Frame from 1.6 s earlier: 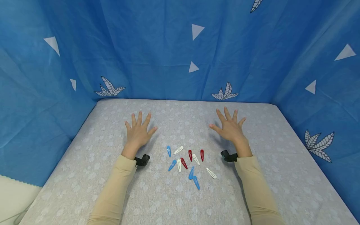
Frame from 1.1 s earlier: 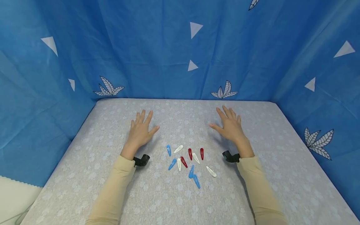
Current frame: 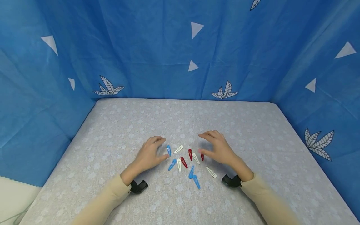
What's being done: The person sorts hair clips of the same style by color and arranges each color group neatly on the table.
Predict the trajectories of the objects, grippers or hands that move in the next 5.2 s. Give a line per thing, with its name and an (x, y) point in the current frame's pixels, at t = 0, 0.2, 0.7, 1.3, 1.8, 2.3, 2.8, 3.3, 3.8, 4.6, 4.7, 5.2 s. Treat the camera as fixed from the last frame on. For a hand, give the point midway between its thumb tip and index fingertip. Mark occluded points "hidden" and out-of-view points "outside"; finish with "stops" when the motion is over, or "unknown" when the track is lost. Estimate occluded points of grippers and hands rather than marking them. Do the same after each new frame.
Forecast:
blue hair clip: (173, 164) (173, 164) (173, 164) (173, 164) (173, 164) (173, 165) (173, 164) (172, 160) (168, 141) (167, 115) (167, 115) (170, 119)
blue hair clip: (191, 173) (191, 173) (191, 173) (191, 173) (191, 173) (192, 173) (192, 173) (194, 170) (195, 144) (180, 114) (179, 114) (175, 118)
left hand: (166, 148) (168, 154) (171, 163) (173, 167) (173, 168) (173, 168) (174, 168) (172, 163) (168, 144) (168, 116) (168, 115) (169, 119)
right hand: (199, 144) (195, 152) (194, 171) (191, 176) (191, 176) (190, 176) (190, 175) (192, 171) (195, 145) (179, 115) (178, 114) (174, 119)

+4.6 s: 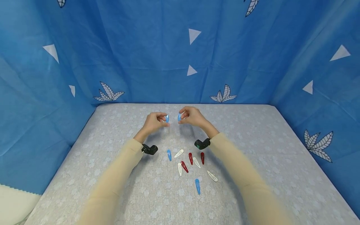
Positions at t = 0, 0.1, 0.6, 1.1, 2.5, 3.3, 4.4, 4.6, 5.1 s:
blue hair clip: (179, 117) (179, 117) (175, 122) (174, 124) stops
right hand: (178, 118) (177, 118) (174, 123) (173, 125) (174, 129) (168, 153) (167, 157) stops

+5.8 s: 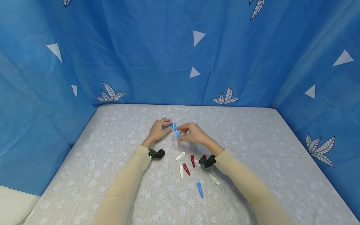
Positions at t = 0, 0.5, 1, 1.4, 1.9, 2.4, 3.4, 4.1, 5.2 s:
blue hair clip: (178, 134) (180, 123) (179, 124) stops
right hand: (177, 135) (178, 123) (178, 125) (177, 126) (177, 127) (177, 126) (192, 136) (200, 172) (198, 195)

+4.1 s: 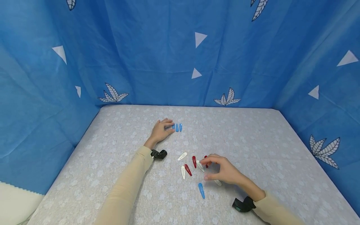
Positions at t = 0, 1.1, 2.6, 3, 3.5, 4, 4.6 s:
blue hair clip: (201, 191) (201, 190) (204, 173) (201, 146) (192, 125) (187, 124) (184, 126)
right hand: (202, 172) (200, 196) (202, 176) (200, 148) (191, 126) (185, 125) (183, 127)

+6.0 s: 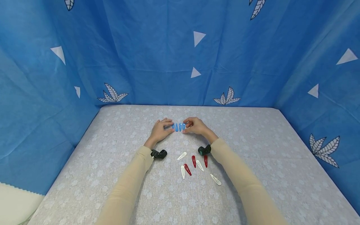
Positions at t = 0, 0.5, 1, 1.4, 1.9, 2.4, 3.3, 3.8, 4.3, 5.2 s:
white hair clip: (182, 156) (182, 156) (182, 156) (182, 156) (182, 156) (182, 156) (183, 156) (183, 156) (183, 156) (177, 145)
white hair clip: (200, 165) (200, 165) (200, 165) (200, 165) (200, 165) (200, 165) (200, 166) (200, 166) (200, 166) (192, 146)
left hand: (173, 126) (172, 127) (171, 135) (177, 147) (182, 154) (183, 157) (184, 158) (184, 158) (184, 158) (177, 148)
right hand: (182, 127) (188, 130) (198, 141) (202, 155) (200, 163) (199, 167) (198, 169) (198, 170) (198, 169) (191, 148)

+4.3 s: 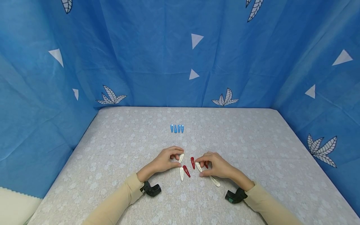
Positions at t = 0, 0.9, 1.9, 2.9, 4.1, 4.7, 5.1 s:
white hair clip: (182, 157) (175, 147) (170, 135) (171, 138) stops
white hair clip: (199, 167) (191, 147) (176, 134) (175, 138) stops
left hand: (183, 160) (176, 149) (170, 137) stops
right hand: (197, 171) (189, 149) (174, 136) (173, 140) (178, 140) (196, 149) (204, 162)

